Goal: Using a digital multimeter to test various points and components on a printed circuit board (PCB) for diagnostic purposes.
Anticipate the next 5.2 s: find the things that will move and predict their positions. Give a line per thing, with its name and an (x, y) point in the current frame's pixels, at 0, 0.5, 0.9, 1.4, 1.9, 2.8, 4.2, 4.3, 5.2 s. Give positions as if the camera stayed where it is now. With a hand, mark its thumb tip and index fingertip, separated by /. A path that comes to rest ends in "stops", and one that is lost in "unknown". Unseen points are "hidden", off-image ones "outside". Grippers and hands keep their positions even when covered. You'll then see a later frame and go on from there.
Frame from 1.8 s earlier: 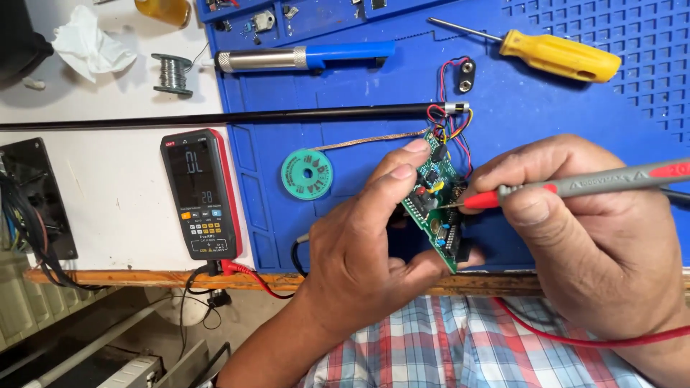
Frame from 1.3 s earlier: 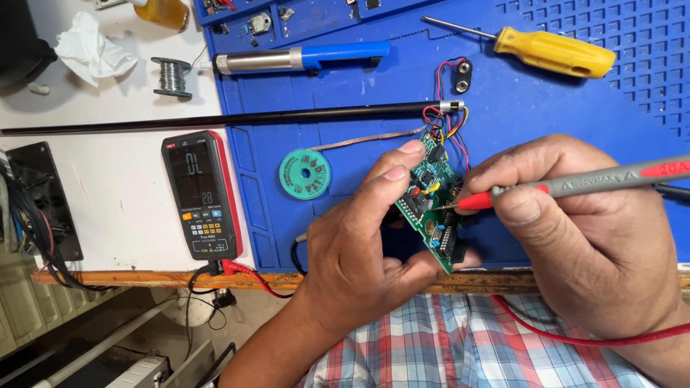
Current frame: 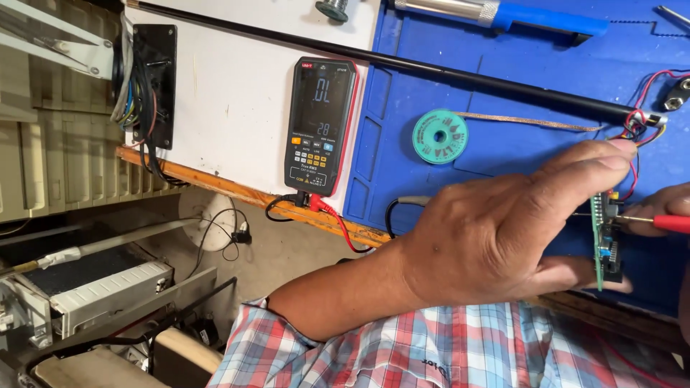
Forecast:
green printed circuit board: (606, 221) (597, 217) (594, 213) (593, 211) (594, 205) (593, 199) (588, 205) stops
red and grey multimeter probe: (668, 223) outside outside outside outside outside outside stops
left hand: (595, 246)/(612, 166) (578, 241)/(603, 162) (602, 268)/(587, 155) (599, 284)/(583, 163) (598, 278)/(581, 157) (595, 275)/(580, 152) (589, 280)/(580, 156) stops

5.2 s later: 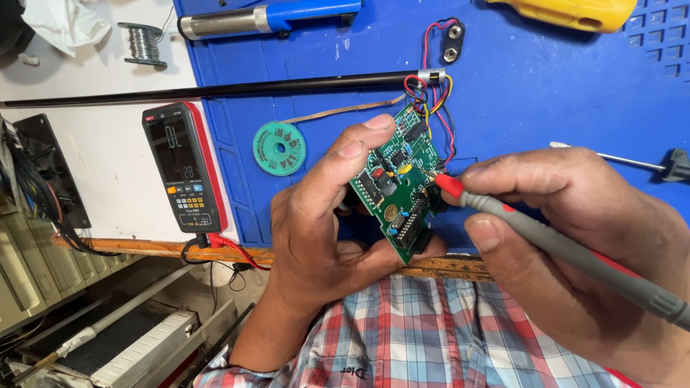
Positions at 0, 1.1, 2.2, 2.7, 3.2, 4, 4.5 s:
green printed circuit board: (400, 185) (414, 193) (409, 200) (418, 192) (405, 191) (385, 189) (356, 192)
red and grey multimeter probe: (561, 246) (551, 200) (548, 223) (525, 174) (563, 266) (522, 282) (495, 277)
black and grey multimeter probe: (343, 211) (343, 211) (343, 211) (343, 211) (343, 211) (325, 222) (312, 230)
left hand: (440, 250)/(355, 148) (460, 246)/(411, 115) (448, 250)/(401, 128) (466, 235)/(404, 125) (452, 252)/(389, 124) (411, 260)/(327, 156) (314, 232)/(319, 210)
right hand: (490, 220)/(484, 178) (514, 206)/(507, 167) (503, 221)/(485, 185) (531, 200)/(514, 168) (484, 239)/(475, 194) (449, 247)/(449, 205) (444, 241)/(436, 206)

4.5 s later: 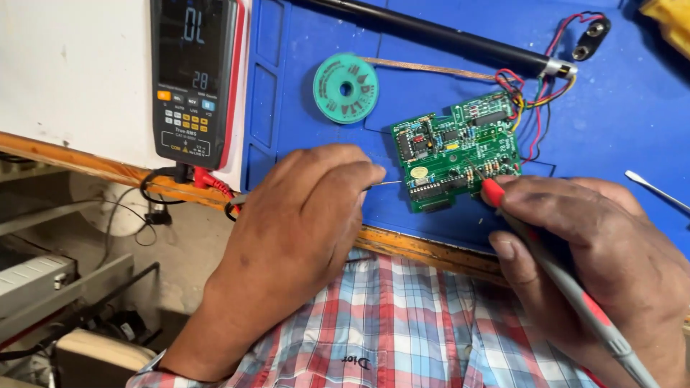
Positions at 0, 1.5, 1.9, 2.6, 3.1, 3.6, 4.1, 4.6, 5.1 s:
green printed circuit board: (457, 153) (457, 153) (457, 153) (457, 153) (457, 153) (457, 153) (457, 153) (468, 150) (482, 157)
red and grey multimeter probe: (561, 278) (553, 277) (552, 281) (552, 274) (561, 230) (559, 225) (576, 273) (565, 271) (572, 290)
black and grey multimeter probe: (307, 192) hidden (250, 263) (254, 265) (276, 245) (292, 231) (353, 210) (407, 192) (412, 214)
left hand: (355, 190)/(377, 166) (399, 180)/(391, 188) (394, 184)/(388, 201) (409, 173)/(392, 181) (424, 196)/(417, 189) (419, 174)/(420, 178) (400, 186)/(411, 167) (438, 232)/(402, 120) (458, 233)/(424, 137)
right hand: (500, 234)/(510, 195) (500, 235)/(511, 209) (502, 234)/(516, 210) (507, 209)/(523, 201) (529, 215)/(532, 180) (521, 205)/(532, 173) (517, 212)/(529, 189) (508, 218)/(518, 185) (509, 252)/(520, 219)

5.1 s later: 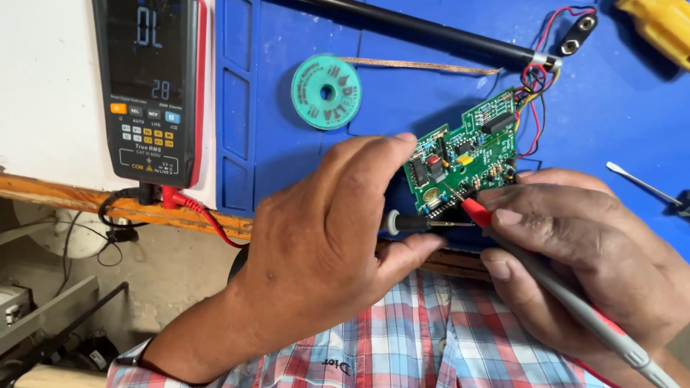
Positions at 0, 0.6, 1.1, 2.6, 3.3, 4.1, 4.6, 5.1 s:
green printed circuit board: (464, 160) (491, 170) (513, 190) (616, 154) (621, 158) (643, 147) stops
red and grey multimeter probe: (561, 289) (604, 318) (552, 218) outside outside hidden hidden hidden
black and grey multimeter probe: (397, 223) (417, 255) (464, 250) (541, 149) (583, 168) (584, 159) hidden hidden
left hand: (443, 236)/(404, 142) (441, 217)/(449, 153) (450, 237)/(545, 147) (474, 191)/(519, 131) (504, 162)/(527, 160) (531, 174)/(532, 169) (537, 103)/(522, 180) (540, 167)/(536, 175)
right hand: (496, 253)/(505, 220) (527, 274)/(515, 250) (588, 278)/(568, 271) (562, 236)/(663, 84) (558, 237)/(662, 90) (564, 217)/(644, 72) unknown

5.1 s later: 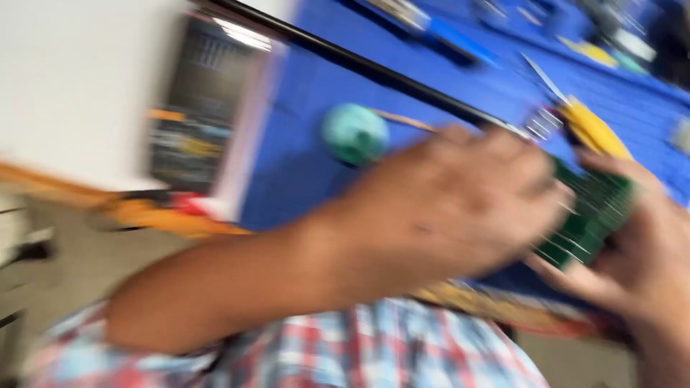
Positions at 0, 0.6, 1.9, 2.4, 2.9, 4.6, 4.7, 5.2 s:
green printed circuit board: (586, 210) (587, 219) hidden (584, 221) (582, 218) (577, 204) (559, 209) (523, 206)
black and grey multimeter probe: hidden (575, 209) hidden (574, 211) (576, 218) (567, 207) (567, 210) (534, 206)
left hand: (532, 209)/(529, 214) (527, 193)/(521, 207) (530, 160)/(523, 210) (528, 193)/(522, 206) (532, 202)/(520, 214) (524, 216)/(529, 212) (517, 214)/(546, 196) (497, 225)/(554, 178)

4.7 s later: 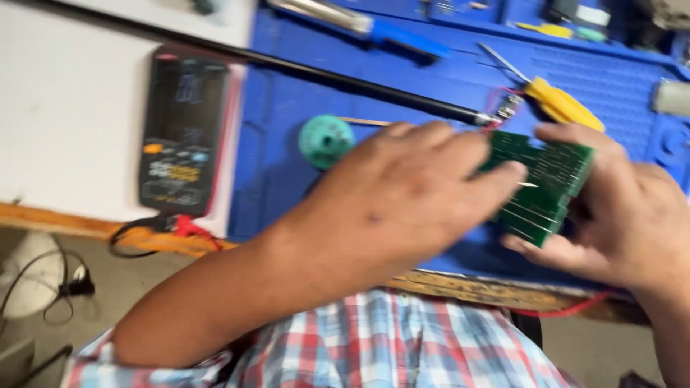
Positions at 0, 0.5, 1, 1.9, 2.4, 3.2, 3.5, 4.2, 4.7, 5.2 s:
green printed circuit board: (539, 185) (499, 187) (489, 183) (458, 176) (446, 165) (446, 169) (447, 168) (484, 177) (506, 186) (500, 187)
red and grey multimeter probe: hidden (543, 196) (501, 178) (464, 195) (493, 203) (490, 210) (488, 211) (488, 217) (499, 205) (500, 199)
black and grey multimeter probe: (524, 184) (494, 185) (492, 177) (388, 194) (369, 174) (374, 171) (376, 175) (419, 186) (451, 198) (447, 195)
left hand: (480, 194)/(503, 174) (464, 208)/(504, 156) (479, 256)/(563, 150) (424, 235)/(433, 123) (406, 218)/(405, 116) (412, 230)/(402, 126) (410, 231)/(404, 128) (467, 253)/(452, 142) (491, 266)/(497, 147) (482, 266)/(497, 148)
right hand: (510, 240)/(554, 138) (487, 251)/(521, 131) (466, 232)/(490, 114) (492, 211)/(478, 178) (491, 224)/(482, 184) (495, 229)/(481, 187) (500, 232)/(482, 189) (508, 227)/(490, 189) (518, 215)/(507, 187) (522, 210)/(513, 177)

